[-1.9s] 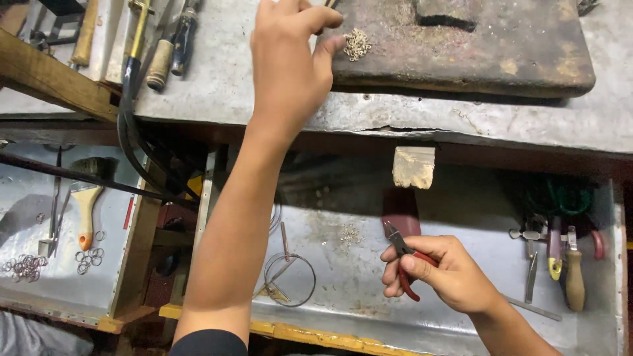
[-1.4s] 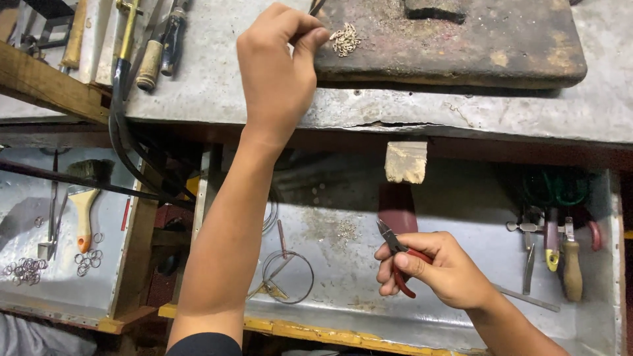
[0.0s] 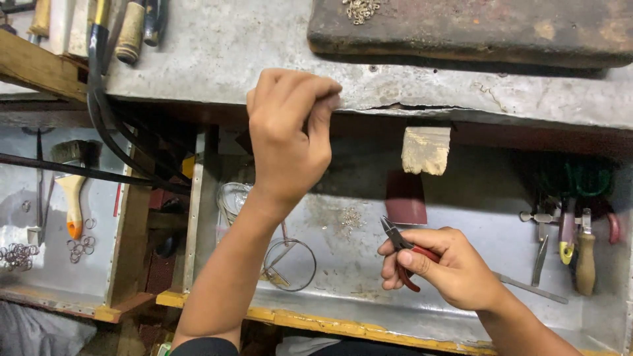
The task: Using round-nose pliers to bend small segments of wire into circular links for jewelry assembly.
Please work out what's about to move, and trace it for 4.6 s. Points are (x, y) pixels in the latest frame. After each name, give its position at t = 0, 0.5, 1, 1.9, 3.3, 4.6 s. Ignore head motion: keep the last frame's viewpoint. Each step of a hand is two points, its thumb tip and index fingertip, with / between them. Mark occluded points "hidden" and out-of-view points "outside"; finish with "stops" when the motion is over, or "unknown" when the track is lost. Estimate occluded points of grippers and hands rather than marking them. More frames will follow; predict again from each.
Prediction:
red-handled pliers: (401, 244) (401, 243) (400, 246) (397, 247) (394, 251) (395, 256)
left hand: (331, 94)/(336, 96) (311, 81)/(312, 80) (305, 104)/(314, 112) (373, 219)/(379, 219) (373, 224)/(377, 224) (373, 228)/(376, 231)
right hand: (399, 255)/(383, 255) (400, 255)/(383, 257) (400, 258)/(382, 258) (398, 261)/(379, 262) (397, 265)/(377, 267) (397, 271)/(380, 276)

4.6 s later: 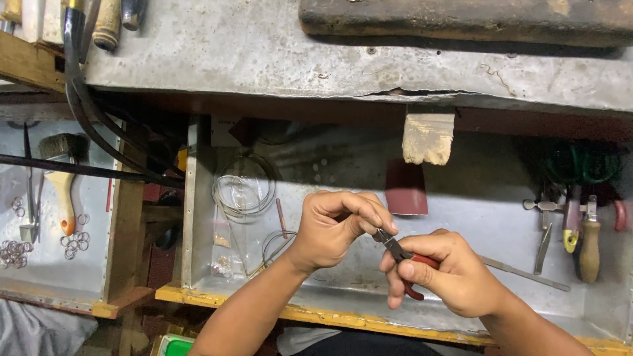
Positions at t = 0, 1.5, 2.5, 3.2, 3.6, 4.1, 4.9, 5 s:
red-handled pliers: (398, 251) (395, 246) (402, 240) (420, 231) (422, 230) (408, 241) stops
small wire link: (378, 231) (375, 223) (381, 215) hidden hidden hidden hidden hidden
small wire link: (322, 75) (322, 75) (322, 75) hidden hidden (391, 211) (388, 217) (387, 218)
left hand: (374, 224)/(377, 226) (371, 215)/(374, 219) (373, 206)/(380, 208) (312, 68)/(311, 81) (324, 74)/(325, 83) (384, 202)/(393, 206) (387, 214)/(385, 210) (388, 217)/(389, 208)
right hand: (400, 268)/(381, 271) (393, 261)/(391, 276) (403, 255)/(385, 255) (419, 245)/(403, 249) (421, 245)/(405, 249) (407, 255)/(391, 257) (409, 258)/(392, 263) (409, 259)/(392, 265)

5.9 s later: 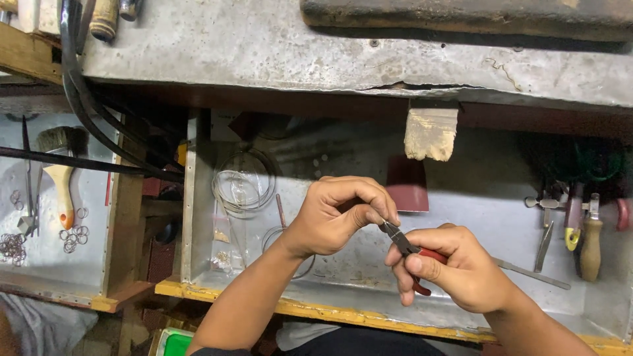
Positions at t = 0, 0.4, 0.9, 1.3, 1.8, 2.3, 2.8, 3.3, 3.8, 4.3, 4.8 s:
red-handled pliers: (404, 244) (400, 244) (400, 243) (399, 246) (425, 227) (421, 230) (425, 227) (415, 237) (397, 241) (400, 247) (398, 248)
left hand: (384, 212)/(387, 218) (385, 207)/(384, 220) (380, 207)/(386, 218) (384, 208)/(381, 226) (338, 197)/(360, 204) outside outside (369, 184)/(381, 188) (367, 203)/(374, 192) (380, 223)/(381, 222) (377, 218)/(377, 221)
right hand: (407, 261)/(388, 265) (400, 259)/(397, 276) (399, 257)/(384, 263) (397, 262)/(404, 282) (424, 243)/(403, 244) (422, 248)/(401, 248) (425, 245)/(406, 245) (412, 251)/(395, 251) (399, 256)/(380, 257) (406, 266)/(388, 276) (399, 264)/(381, 266)

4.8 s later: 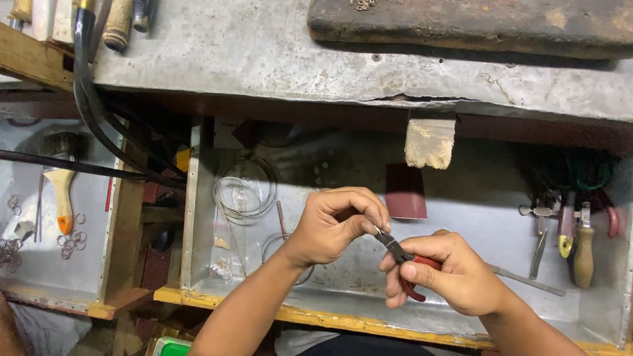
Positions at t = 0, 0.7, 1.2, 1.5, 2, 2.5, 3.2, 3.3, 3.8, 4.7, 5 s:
red-handled pliers: (399, 253) (397, 250) (396, 251) (397, 250) (399, 249) (396, 256) (396, 249) (397, 249) (409, 236) (414, 245) (409, 254)
left hand: (379, 223)/(378, 226) (379, 217)/(378, 228) (376, 220)/(378, 224) (376, 219)/(378, 221) (379, 223)/(379, 220) (373, 230)/(375, 226) (378, 220)/(375, 223) (379, 220)/(377, 223) (358, 211)/(339, 219) outside (392, 207)/(391, 207)
right hand: (400, 269)/(382, 271) (396, 264)/(388, 277) (397, 264)/(381, 268) (396, 264)/(383, 270) (398, 266)/(400, 286) (398, 275)/(380, 276) (395, 266)/(392, 279) (396, 266)/(402, 284) (410, 253)/(393, 258) (415, 260)/(397, 262) (410, 272)/(391, 269)

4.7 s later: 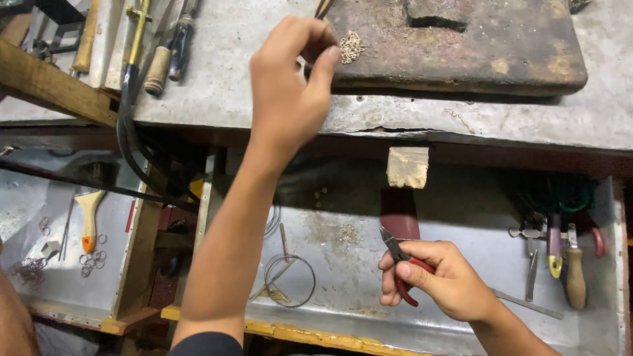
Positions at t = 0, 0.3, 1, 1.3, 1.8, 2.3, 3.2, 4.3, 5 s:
red-handled pliers: (398, 253) (392, 261) (382, 257) (381, 257) (380, 256) (380, 255) (378, 255) (399, 247) (405, 240)
small wire link: hidden (373, 217) (363, 234) (362, 234) (361, 233) (361, 233) (359, 236) hidden hidden
left hand: (332, 53)/(332, 56) (368, 213)/(368, 214) (363, 228)/(363, 230) (362, 228)/(363, 232) (361, 227)/(361, 231) (362, 227)/(361, 231) (361, 228)/(361, 237) (360, 53)/(342, 35) (330, 37)/(333, 38)
right hand: (398, 266)/(384, 271) (392, 276)/(378, 277) (384, 270)/(368, 274) (383, 270)/(369, 274) (380, 269)/(370, 278) (378, 269)/(372, 279) (375, 268)/(380, 286) (398, 262)/(388, 267) (403, 255)/(395, 262)

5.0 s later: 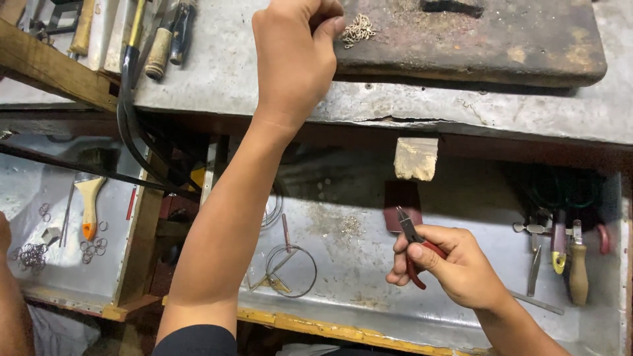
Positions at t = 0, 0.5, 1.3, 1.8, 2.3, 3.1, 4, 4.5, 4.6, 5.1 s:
red-handled pliers: (410, 232) (404, 244) (390, 243) (391, 247) (390, 248) (389, 248) (407, 241) stops
left hand: (341, 20)/(345, 21) (376, 184)/(380, 184) (369, 211)/(367, 184) (373, 222)/(372, 220) (373, 219)/(374, 224) (371, 218)/(372, 223) (374, 217)/(374, 223) (353, 140)/(362, 147) (337, 74)/(348, 82) (351, 15)/(356, 22)
right hand: (408, 247)/(399, 254) (404, 258)/(393, 266) (391, 258)/(380, 264) (391, 261)/(382, 271) (389, 261)/(378, 268) (389, 261)/(378, 269) (407, 255)/(394, 260) stops

